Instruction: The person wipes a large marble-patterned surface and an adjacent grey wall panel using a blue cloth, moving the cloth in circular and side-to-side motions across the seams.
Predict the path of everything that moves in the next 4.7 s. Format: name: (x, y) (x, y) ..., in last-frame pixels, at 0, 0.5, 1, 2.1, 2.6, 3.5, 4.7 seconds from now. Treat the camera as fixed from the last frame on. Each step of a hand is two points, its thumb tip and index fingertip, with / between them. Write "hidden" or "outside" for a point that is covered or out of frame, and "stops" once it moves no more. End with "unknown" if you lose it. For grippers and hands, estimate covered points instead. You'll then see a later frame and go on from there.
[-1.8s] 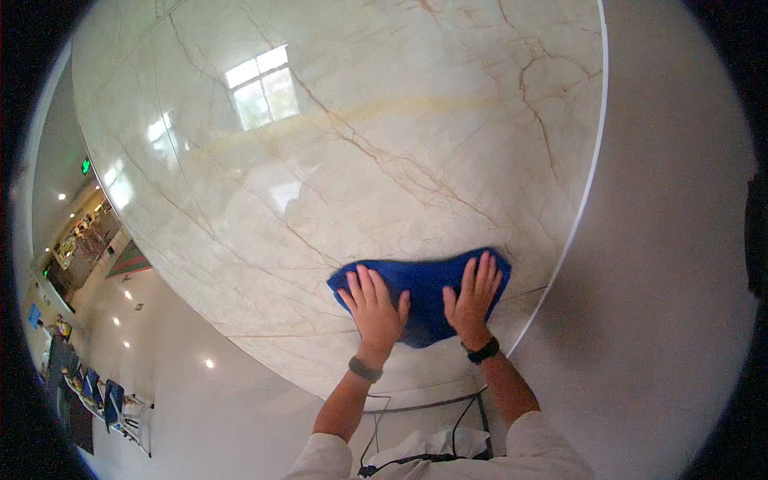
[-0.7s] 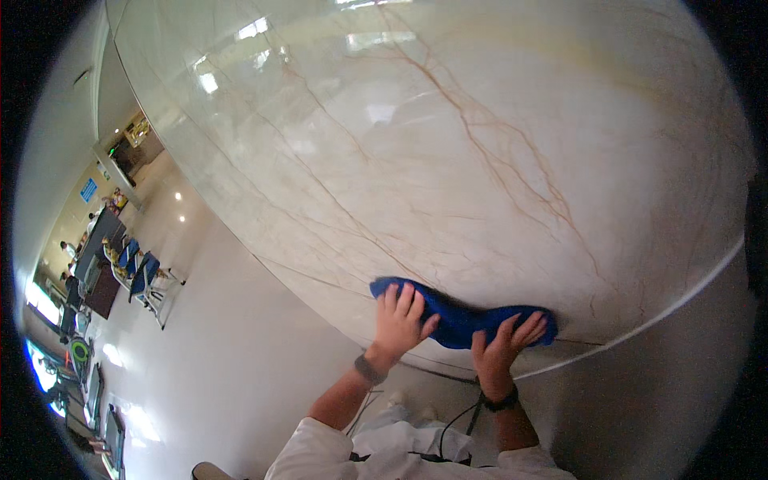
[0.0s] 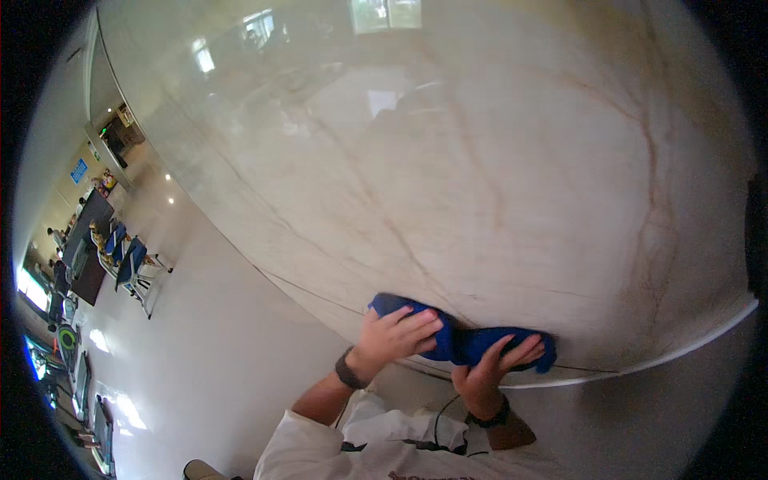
blue cloth: (462, 344) (357, 315) (307, 292) (268, 271) (273, 267) (272, 259) (481, 334)
left hand: (435, 335)/(439, 319) (345, 311)/(341, 293) (301, 283)/(287, 256) (271, 263)/(274, 219) (286, 253)/(302, 220) (263, 254)/(266, 214) (438, 336)/(419, 298)
right hand: (457, 355)/(504, 332) (356, 324)/(411, 309) (328, 299)/(356, 281) (271, 273)/(303, 261) (271, 264)/(290, 257) (276, 261)/(300, 262) (510, 333)/(560, 324)

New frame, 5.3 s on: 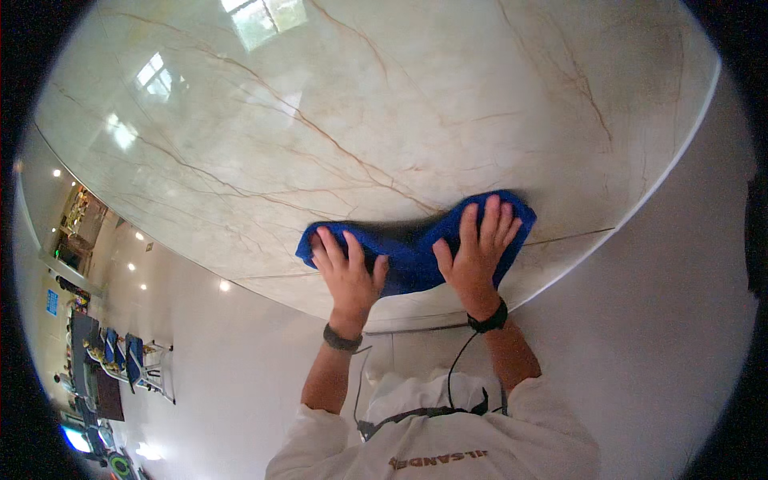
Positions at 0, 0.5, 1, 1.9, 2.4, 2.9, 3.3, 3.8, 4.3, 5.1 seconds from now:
blue cloth: (414, 254) (404, 264) (410, 276) (379, 283) (370, 271) (318, 273) (326, 273) (323, 259) (338, 262) (360, 253)
left hand: (386, 255)/(357, 230) (373, 264)/(344, 243) (376, 276)/(354, 258) (331, 300)/(326, 283) (344, 277)/(304, 251) (302, 279)/(263, 248) (295, 277)/(260, 259) (293, 267)/(259, 249) (330, 257)/(291, 226) (336, 279)/(305, 250)
right hand: (439, 239)/(463, 206) (438, 260)/(459, 232) (432, 267)/(448, 241) (434, 283)/(447, 259) (425, 257)/(446, 227) (343, 264)/(359, 230) (373, 261)/(390, 233) (359, 246)/(376, 213) (357, 245)/(374, 208) (390, 235)/(412, 200)

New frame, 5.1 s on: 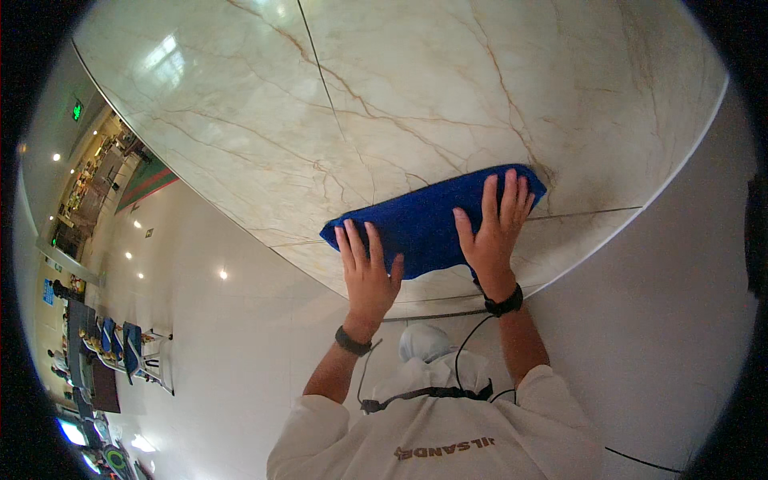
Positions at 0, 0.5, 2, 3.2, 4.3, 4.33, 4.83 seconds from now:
blue cloth: (430, 226) (470, 207) (525, 214) (523, 227) (518, 234) (516, 236) (519, 229)
left hand: (396, 254)/(370, 222) (425, 221)/(399, 185) (498, 221)/(490, 177) (489, 221)/(482, 190) (480, 235)/(463, 211) (477, 239)/(456, 216) (479, 227)/(461, 199)
right hand: (459, 209)/(487, 177) (516, 197)/(553, 167) (537, 205)/(559, 174) (543, 212)/(563, 184) (546, 222)/(570, 197) (544, 225)/(569, 201) (547, 216)/(571, 193)

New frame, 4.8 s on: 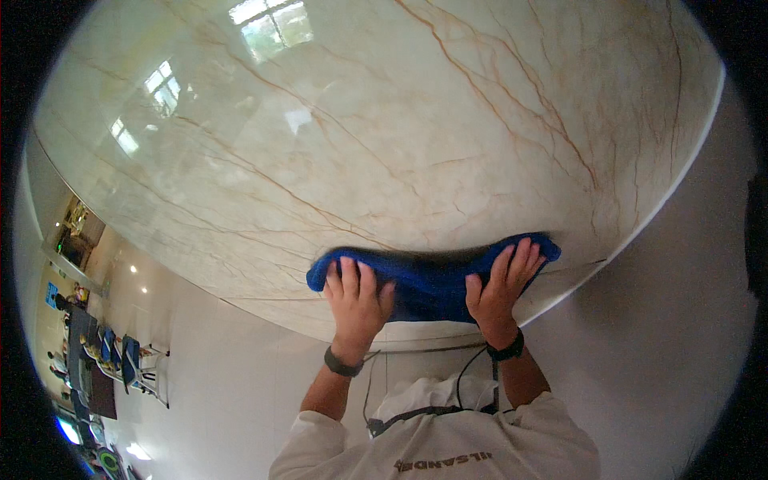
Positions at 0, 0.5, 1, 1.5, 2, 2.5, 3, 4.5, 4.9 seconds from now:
blue cloth: (431, 287) (433, 283) (436, 276) (437, 291) (438, 293) (422, 307) (349, 312) (477, 293) (679, 328)
left hand: (392, 283)/(364, 258) (388, 285)/(361, 259) (392, 278)/(364, 255) (398, 284)/(375, 263) (407, 286)/(396, 269) (394, 309)/(389, 299) (324, 309)/(317, 300) (425, 285)/(429, 269) (648, 264)/(655, 241)
right hand: (471, 270)/(499, 243) (468, 267)/(499, 236) (477, 266)/(512, 237) (471, 275)/(502, 244) (464, 281)/(483, 251) (448, 305)/(473, 276) (375, 309)/(390, 287) (545, 296)/(551, 286) (705, 383)/(710, 388)

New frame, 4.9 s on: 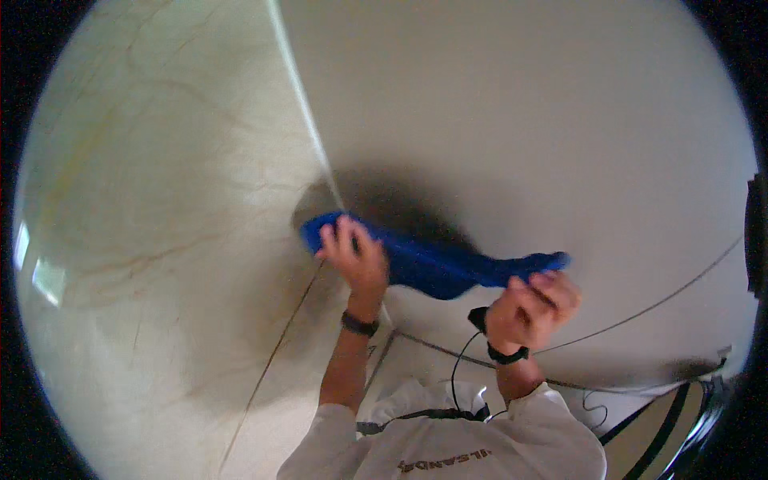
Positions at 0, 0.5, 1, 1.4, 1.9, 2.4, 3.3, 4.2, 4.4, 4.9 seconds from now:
blue cloth: (434, 266) (522, 246) (539, 259) (525, 281) (510, 278) (493, 277) (500, 276) (515, 262) (523, 267) (598, 294)
left hand: (371, 237)/(356, 221) (460, 229)/(448, 185) (491, 254)/(481, 206) (508, 267)/(507, 230) (484, 260)/(470, 227) (456, 251)/(456, 233) (462, 266)/(452, 232) (498, 270)/(510, 248) (490, 256)/(481, 228) (573, 289)/(570, 267)
right hand: (513, 275)/(519, 281) (613, 266)/(629, 264) (597, 278)/(636, 268) (556, 278)/(603, 273) (559, 281)/(589, 270) (549, 285)/(566, 277) (546, 293)/(572, 277) (528, 275)/(556, 254) (564, 281)/(598, 273) (615, 301)/(642, 295)

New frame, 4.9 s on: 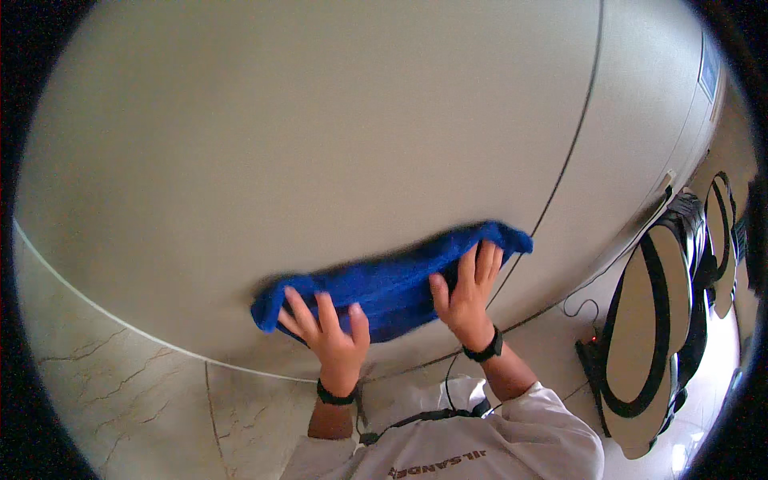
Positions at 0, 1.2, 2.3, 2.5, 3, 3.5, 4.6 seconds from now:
blue cloth: (391, 288) (519, 271) (593, 235) (603, 212) (535, 256) (359, 330) (387, 306)
left hand: (354, 305)/(328, 291) (508, 284)/(509, 264) (587, 242)/(582, 231) (590, 220)/(586, 207) (512, 268)/(502, 267) (344, 342)/(328, 338) (384, 320)/(363, 302)
right hand: (434, 272)/(464, 241) (531, 271)/(542, 246) (595, 239)/(601, 218) (611, 210)/(620, 186) (549, 258)/(559, 228) (388, 327)/(380, 310) (412, 310)/(404, 294)

